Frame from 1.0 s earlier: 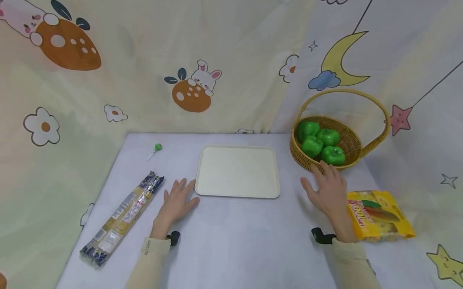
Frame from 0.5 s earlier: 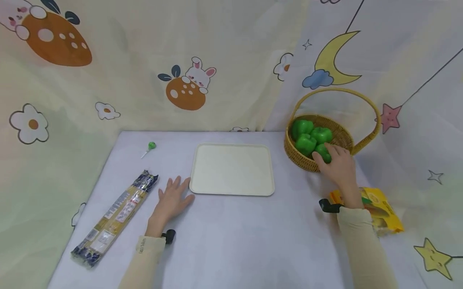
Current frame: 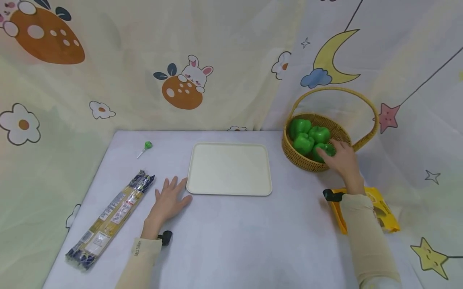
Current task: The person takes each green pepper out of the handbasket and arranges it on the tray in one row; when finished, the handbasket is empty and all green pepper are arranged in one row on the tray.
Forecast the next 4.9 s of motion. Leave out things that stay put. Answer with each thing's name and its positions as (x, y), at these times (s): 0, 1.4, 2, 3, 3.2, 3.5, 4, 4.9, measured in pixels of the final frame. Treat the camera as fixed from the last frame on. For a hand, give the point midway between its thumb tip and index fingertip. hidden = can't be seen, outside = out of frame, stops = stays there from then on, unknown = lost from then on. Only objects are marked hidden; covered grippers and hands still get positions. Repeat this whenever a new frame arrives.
green bell pepper: (323, 151) (327, 142) (311, 135) (269, 150) (260, 155) (249, 164) (243, 165) (221, 165)
right hand: (328, 144) (330, 137) (311, 130) (269, 147) (259, 152) (248, 162) (241, 164) (219, 165)

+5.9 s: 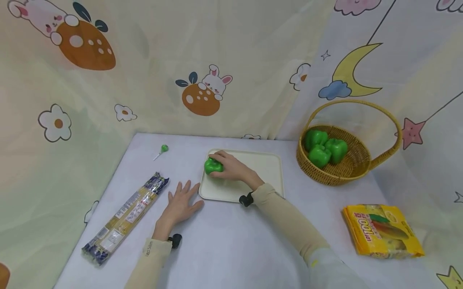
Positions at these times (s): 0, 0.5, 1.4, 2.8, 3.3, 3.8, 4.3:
right hand: (211, 166) (207, 164) (205, 163) (242, 158) (278, 144) (309, 142) (337, 136)

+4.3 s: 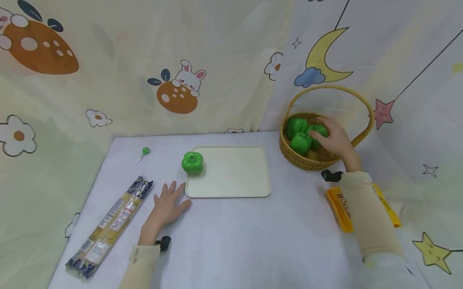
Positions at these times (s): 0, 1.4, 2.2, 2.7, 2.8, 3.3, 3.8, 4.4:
green bell pepper: (318, 135) (314, 136) (315, 136) (318, 132) (320, 132) (325, 128) (322, 120) (300, 125)
right hand: (316, 124) (318, 122) (314, 128) (318, 125) (320, 124) (326, 120) (321, 113) (299, 121)

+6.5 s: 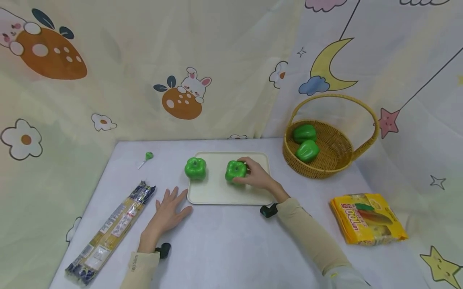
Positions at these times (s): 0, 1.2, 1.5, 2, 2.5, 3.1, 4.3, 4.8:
green bell pepper: (236, 172) (219, 168) stops
right hand: (236, 172) (218, 168) (217, 168) (216, 168) (215, 168) (216, 168) (242, 162) (257, 159)

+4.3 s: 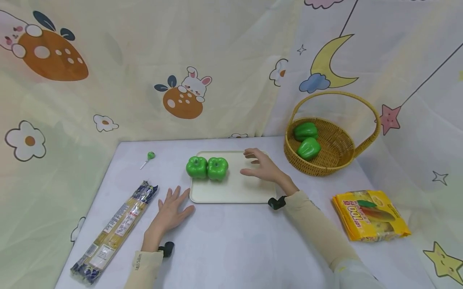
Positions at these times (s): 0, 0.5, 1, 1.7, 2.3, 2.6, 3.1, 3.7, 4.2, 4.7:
right hand: (244, 161) (258, 157) (278, 146) (302, 127) (315, 117) (317, 116) (317, 115) (318, 119) (313, 124) (314, 126)

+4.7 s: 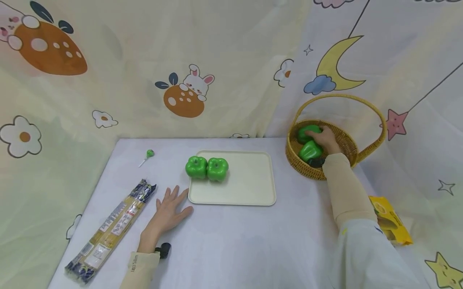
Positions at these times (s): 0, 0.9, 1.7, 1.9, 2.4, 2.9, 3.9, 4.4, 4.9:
green bell pepper: (310, 133) (315, 130) (316, 126) (311, 127) (295, 141) (272, 157) (245, 162) (241, 166) (239, 170)
right hand: (317, 128) (320, 124) (320, 120) (316, 122) (299, 136) (274, 155) (245, 162) (243, 167) (240, 171)

